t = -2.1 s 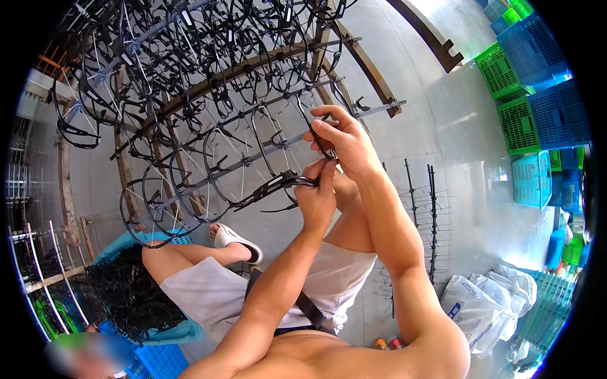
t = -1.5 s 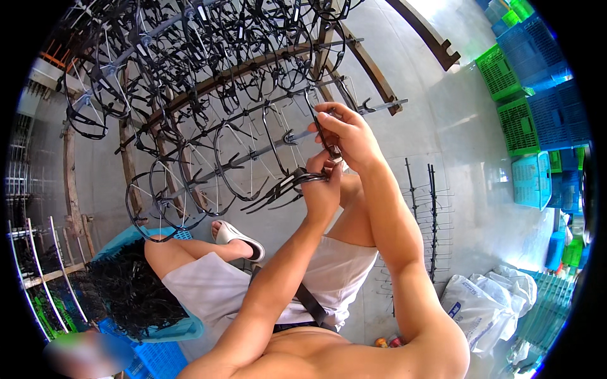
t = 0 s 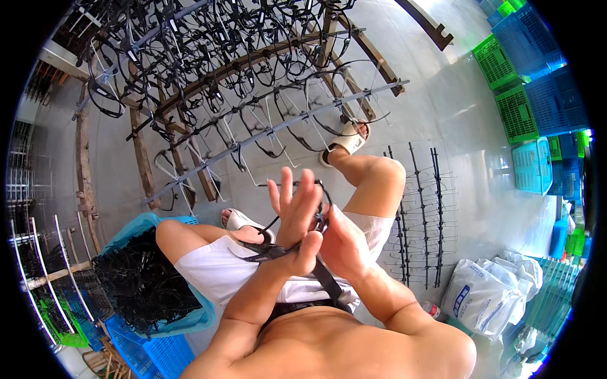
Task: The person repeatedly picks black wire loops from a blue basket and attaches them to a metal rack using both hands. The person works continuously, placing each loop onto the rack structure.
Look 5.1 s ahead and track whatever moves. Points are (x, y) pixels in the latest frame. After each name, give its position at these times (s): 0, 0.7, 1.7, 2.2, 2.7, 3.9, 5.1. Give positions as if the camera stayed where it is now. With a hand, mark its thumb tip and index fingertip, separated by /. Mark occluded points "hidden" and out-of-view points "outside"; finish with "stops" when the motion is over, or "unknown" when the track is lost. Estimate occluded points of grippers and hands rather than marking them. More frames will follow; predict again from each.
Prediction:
black eyeglass frame loop: (318, 216) (312, 211) (358, 85) (361, 83) (369, 89) (376, 89) (376, 89)
black eyeglass frame loop: (275, 250) (290, 220) (293, 198) (295, 192) (295, 187) (352, 108) (355, 114)
left hand: (317, 235)/(315, 185) (313, 217)/(337, 183) (330, 161)/(333, 141) (325, 150)/(325, 144) (325, 140)/(324, 135) (329, 153)/(330, 146) (327, 142)/(326, 139)
right hand: (338, 206)/(314, 209) (330, 225)/(315, 223) (382, 71)/(369, 75) (391, 77)/(377, 79) (395, 113)/(390, 102) (381, 96)/(375, 102) (365, 123)/(359, 114)

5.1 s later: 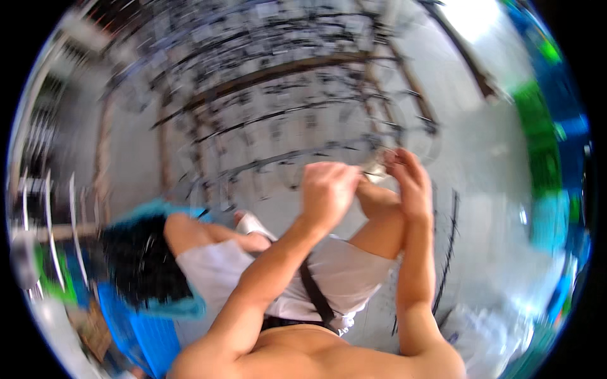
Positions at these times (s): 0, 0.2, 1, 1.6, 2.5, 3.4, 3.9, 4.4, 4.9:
black eyeglass frame loop: (391, 152) (401, 153) hidden hidden (387, 135) stops
black eyeglass frame loop: hidden hidden hidden (167, 225) (350, 130) (352, 137) (347, 142) stops
black eyeglass frame loop: hidden hidden hidden hidden (189, 248) (287, 206) (292, 204) (276, 206) (266, 235)
black eyeglass frame loop: hidden hidden hidden hidden (179, 252) (245, 220) (240, 208) (224, 234) (224, 231)
left hand: (357, 178)/(356, 175) (368, 174)/(368, 173) (175, 242)/(170, 243) (162, 272)/(163, 279) (228, 249)/(220, 244) (272, 187)/(269, 184) (273, 185)/(269, 181) (251, 193)/(244, 188) (238, 222)/(265, 215)
right hand: (399, 165)/(396, 153) (419, 156)/(415, 151) (211, 249)/(209, 240) (183, 233)/(179, 233) (370, 126)/(360, 124) (373, 156)/(362, 146) (367, 162)/(368, 151) (351, 186)/(364, 175) (267, 270)/(273, 247)

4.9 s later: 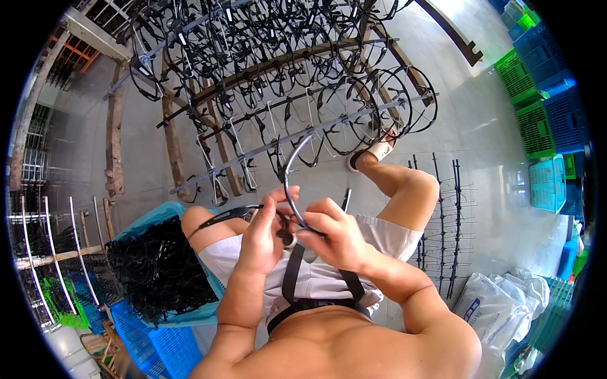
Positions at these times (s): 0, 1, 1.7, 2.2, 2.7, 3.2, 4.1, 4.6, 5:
black eyeglass frame loop: (296, 204) (317, 117) (313, 126) (310, 121) (310, 121) (310, 121) hidden hidden hidden
black eyeglass frame loop: (251, 211) (269, 199) (265, 185) (265, 199) (299, 137) (276, 131) (296, 156) (244, 166) (244, 166)
left hand: (266, 197)/(289, 189) (299, 177)/(295, 173) (297, 162)/(295, 161) (265, 183)/(284, 167) (256, 190)/(248, 179) (261, 193)/(257, 187) (246, 196)/(240, 191) (195, 255)/(191, 254) (196, 241)/(194, 244)
right hand: (301, 242)/(304, 216) (331, 108)/(321, 109) (337, 151)/(334, 141) (324, 175)/(329, 159) (313, 143)/(308, 143) (295, 126)/(285, 128) (313, 150)/(315, 140) (228, 244)/(222, 236) (202, 270)/(200, 265)

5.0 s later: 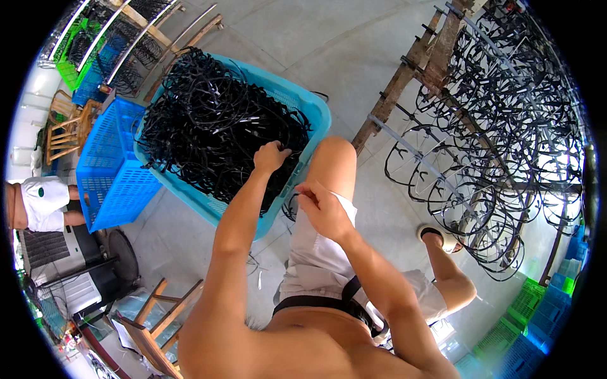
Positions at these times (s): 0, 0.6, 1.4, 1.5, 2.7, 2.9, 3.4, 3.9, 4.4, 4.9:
black eyeglass frame loop: hidden (254, 150) (301, 182) (300, 185) (327, 188) (338, 181) (349, 186) (412, 198) (490, 265) (460, 181)
black eyeglass frame loop: hidden (249, 153) (260, 178) (258, 181) (285, 200) (294, 189) (299, 186) (342, 190) (368, 207) (368, 202)
black eyeglass frame loop: hidden (247, 156) (248, 185) (245, 188) (291, 211) (301, 203) (309, 191) (355, 202) (364, 214) (365, 211)
left hand: (287, 149)/(278, 146) (261, 152)/(263, 153) (272, 180)/(284, 153) (275, 184)/(285, 155) (326, 193)/(336, 180) (336, 187)/(345, 179) (340, 168)/(354, 162) (371, 182)/(379, 194) (410, 216)/(412, 204) (400, 191)/(404, 184)
right hand: (303, 197)/(302, 188) (283, 147)/(271, 156) (303, 176)/(291, 187) (307, 178)/(297, 190) (339, 187)/(335, 200) (347, 182)/(339, 186) (354, 197)/(355, 186) (412, 228)/(412, 225) (483, 284)/(483, 278) (461, 184)/(454, 182)

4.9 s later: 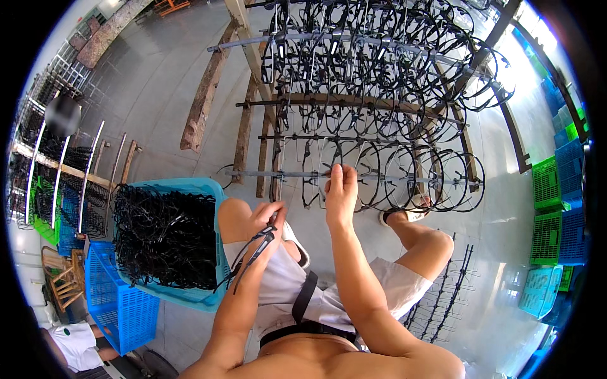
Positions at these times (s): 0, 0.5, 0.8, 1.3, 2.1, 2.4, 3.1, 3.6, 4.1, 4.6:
black eyeglass frame loop: (337, 163) (334, 168) (336, 188) hidden hidden hidden hidden hidden (323, 173) (323, 173)
black eyeglass frame loop: (260, 237) (265, 237) (276, 223) (283, 218) (249, 219) (240, 222) (269, 246) (302, 217) (294, 176) (293, 167)
black eyeglass frame loop: (262, 245) (268, 244) (278, 229) (287, 222) (255, 227) (245, 229) (246, 234) (227, 240) (265, 243) (269, 237)
left hand: (284, 212)/(283, 205) (288, 208)/(287, 203) (298, 202)/(298, 194) (296, 198)/(294, 197) (244, 193)/(263, 194) (241, 199)/(255, 193) (239, 210)/(261, 201) (246, 217)/(265, 235) (283, 211)/(283, 204) (286, 212)/(284, 208)
right hand: (337, 166)/(334, 168) (345, 168)/(339, 170) (342, 194)/(341, 185) (338, 184)/(340, 178) (263, 242)/(262, 222) (263, 241)/(254, 225) (283, 244)/(283, 259) (316, 226)/(309, 230) (298, 175)/(295, 179) (303, 159)/(294, 162)

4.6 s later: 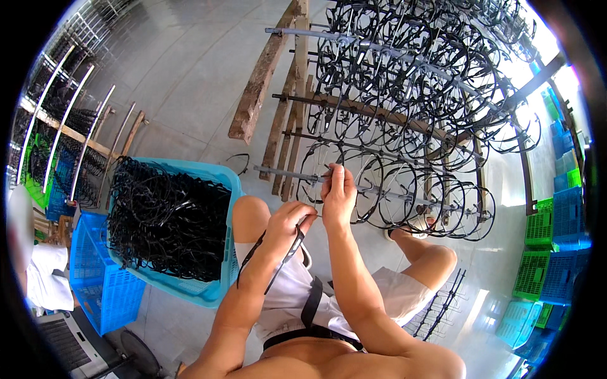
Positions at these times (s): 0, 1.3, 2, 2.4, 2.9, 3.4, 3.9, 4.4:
metal rod with wire hooks: (379, 190) (379, 190) (379, 190) (388, 182) (395, 175) (483, 168) (476, 27) (444, 8)
black eyeglass frame loop: (327, 172) (345, 199) (339, 188) hidden hidden hidden hidden hidden
black eyeglass frame loop: (292, 241) (301, 221) (304, 211) (285, 201) (239, 177) (135, 119) outside outside
left hand: (314, 218)/(313, 214) (326, 203)/(326, 199) (324, 197)/(325, 188) (267, 191)/(265, 177) (266, 158)/(258, 159) (147, 43)/(136, 1) outside outside
right hand: (340, 167)/(329, 167) (338, 200)/(338, 189) (332, 190)/(335, 175) (431, 276)/(427, 267) (469, 207)/(473, 202) (539, 253)/(550, 244) (582, 190)/(582, 184) (561, 103)/(568, 106)

